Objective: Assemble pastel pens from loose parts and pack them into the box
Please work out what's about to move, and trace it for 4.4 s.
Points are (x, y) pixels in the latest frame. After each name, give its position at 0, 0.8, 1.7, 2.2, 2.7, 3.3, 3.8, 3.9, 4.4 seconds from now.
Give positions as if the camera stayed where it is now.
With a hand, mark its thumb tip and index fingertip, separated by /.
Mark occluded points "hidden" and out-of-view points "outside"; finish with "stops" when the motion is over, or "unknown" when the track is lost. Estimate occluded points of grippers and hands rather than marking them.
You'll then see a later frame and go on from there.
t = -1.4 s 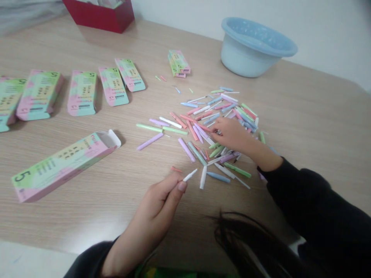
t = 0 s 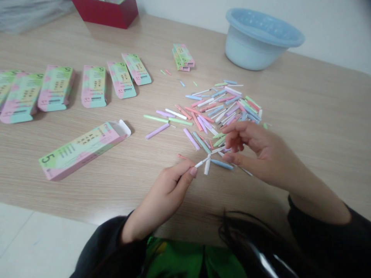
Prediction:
blue pen barrel: hidden hidden hidden hidden (197, 181) (192, 191) (187, 204) (187, 211) (206, 188)
blue tapered pen grip section: (222, 164) (254, 145) (240, 151) (230, 154) (216, 163) (222, 167) (227, 174) (221, 177) (231, 170)
left hand: (197, 168)/(196, 184) (199, 169)/(197, 185) (199, 170)/(194, 186) (202, 172)/(195, 189) (204, 188)/(216, 171) (206, 182)/(208, 190) (209, 187)/(212, 201) (209, 186)/(208, 209) (212, 195)/(212, 201)
right hand: (219, 157)/(215, 143) (248, 146)/(242, 144) (239, 152)/(234, 147) (229, 153)/(225, 150) (216, 164)/(213, 160) (217, 173)/(218, 169) (222, 180)/(224, 177) (219, 182)/(220, 180) (223, 179)/(224, 174)

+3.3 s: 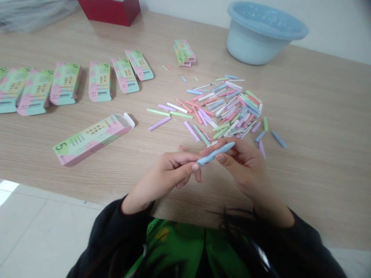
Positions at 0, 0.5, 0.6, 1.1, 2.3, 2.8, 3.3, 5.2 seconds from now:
blue pen barrel: (191, 174) (186, 182) (186, 189) (203, 170) hidden hidden (186, 171) hidden
blue tapered pen grip section: (218, 152) (223, 157) (217, 161) (226, 154) (216, 154) (216, 154) (215, 155) hidden
open pastel pen box: (93, 139) (93, 139) (93, 139) (93, 139) (93, 139) (93, 139) (93, 139) (137, 165)
left hand: (204, 166)/(205, 174) (206, 168)/(209, 183) (206, 168)/(206, 190) (209, 175)/(209, 183) (204, 164)/(197, 163) (201, 160)/(204, 163) (196, 151)/(204, 173) (153, 182)/(140, 140)
right hand: (213, 156)/(214, 152) (218, 162)/(219, 159) (214, 164)/(215, 161) (218, 160)/(219, 157) (208, 159)/(215, 154) stops

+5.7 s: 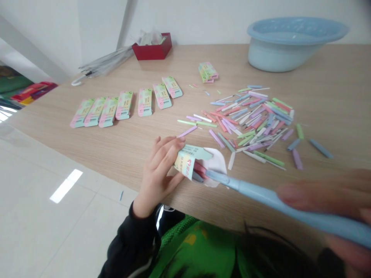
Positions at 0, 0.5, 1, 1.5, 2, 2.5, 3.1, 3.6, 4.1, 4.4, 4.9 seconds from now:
blue tapered pen grip section: hidden (230, 187) (205, 166) (214, 171) hidden hidden hidden hidden hidden hidden hidden
open pastel pen box: (188, 161) (191, 162) (194, 160) (199, 161) (190, 161) (191, 164) (188, 160) (143, 140) (145, 141) stops
purple pen barrel: (216, 138) (216, 138) (216, 138) (216, 138) (216, 138) (216, 138) (216, 138) (216, 138) (216, 138) (211, 138) (213, 159)
left hand: (192, 175)/(186, 143) (198, 177)/(193, 148) (201, 172)/(192, 144) (200, 169)/(191, 146) (193, 170)/(181, 144) (193, 169)/(183, 146) (191, 168)/(185, 144) (154, 145)/(144, 129) (158, 141)/(153, 128) (156, 142)/(152, 129) (212, 162)/(218, 157)

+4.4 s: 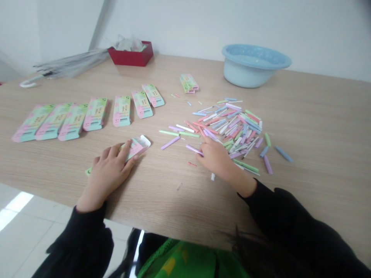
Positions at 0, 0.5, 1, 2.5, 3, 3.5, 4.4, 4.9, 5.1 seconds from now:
purple pen barrel: (194, 150) (197, 177) (164, 161) (184, 172) (193, 135) (191, 144) (188, 145) (189, 144) (193, 149)
small purple pen clicker: hidden hidden hidden (201, 175) hidden hidden (196, 150) hidden hidden
left hand: (136, 156)/(131, 141) (196, 179)/(201, 173) (163, 150)/(165, 167) (200, 179)/(200, 177) (204, 139)/(200, 148) (203, 150)/(204, 152) (199, 151)/(200, 153) (200, 149)/(198, 153) (205, 158)/(204, 160)
right hand: (199, 152)/(199, 154) (202, 187)/(201, 188) (243, 158)/(235, 158) (198, 176)/(204, 180) (220, 144)/(215, 147) (216, 145)/(215, 148) (216, 144)/(212, 143) (214, 147)/(214, 151) (218, 143)/(213, 134)

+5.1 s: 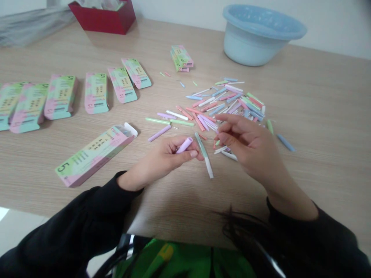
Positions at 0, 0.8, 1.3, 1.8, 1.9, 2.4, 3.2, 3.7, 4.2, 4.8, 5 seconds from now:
purple pen barrel: (184, 146) (185, 146) (184, 147) (185, 148) (185, 148) (187, 150) (186, 150) (185, 147) (187, 148) (198, 161) (199, 160)
small purple pen clicker: hidden hidden (198, 152) (200, 154) (200, 154) (202, 157) (205, 155) (204, 156) (206, 152) (209, 153) (205, 153)
left hand: (200, 154)/(199, 156) (200, 154)/(200, 160) (198, 153)/(196, 163) (200, 155)/(194, 167) (200, 155)/(195, 166) (202, 156)/(195, 168) (206, 159)/(201, 170) (204, 156)/(195, 172) (200, 148)/(201, 170) (206, 159)/(206, 175) (207, 159)/(205, 175)
right hand: (217, 135)/(211, 124) (208, 153)/(204, 151) (210, 152)/(203, 157) (211, 152)/(202, 157) (211, 153)/(203, 157) (212, 154)/(202, 159) (204, 157)/(200, 162) (202, 159)/(199, 163) (207, 152)/(206, 158) (211, 154)/(206, 161) (209, 159)/(194, 152)

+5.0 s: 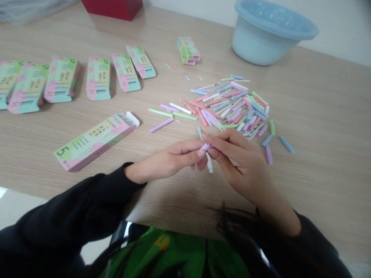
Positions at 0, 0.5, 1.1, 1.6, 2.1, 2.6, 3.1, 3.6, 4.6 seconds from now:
purple pen barrel: (201, 152) (184, 137) (188, 148) (199, 144) (207, 138) (203, 133) (202, 135) (192, 139) (170, 137)
left hand: (209, 151)/(206, 167) (191, 121)/(205, 136) (201, 156)/(200, 158) (197, 153)/(198, 154) (203, 157)/(208, 163) (203, 154)/(211, 153) (202, 141)/(213, 149) (195, 136)/(191, 139) (165, 139)/(158, 139)
right hand: (212, 151)/(197, 143) (214, 151)/(201, 141) (201, 149)/(196, 153) (215, 141)/(209, 142) (208, 138)/(197, 127) (207, 136)/(198, 122) (204, 128)/(219, 102) (204, 147)/(201, 141) (227, 143)/(222, 147)

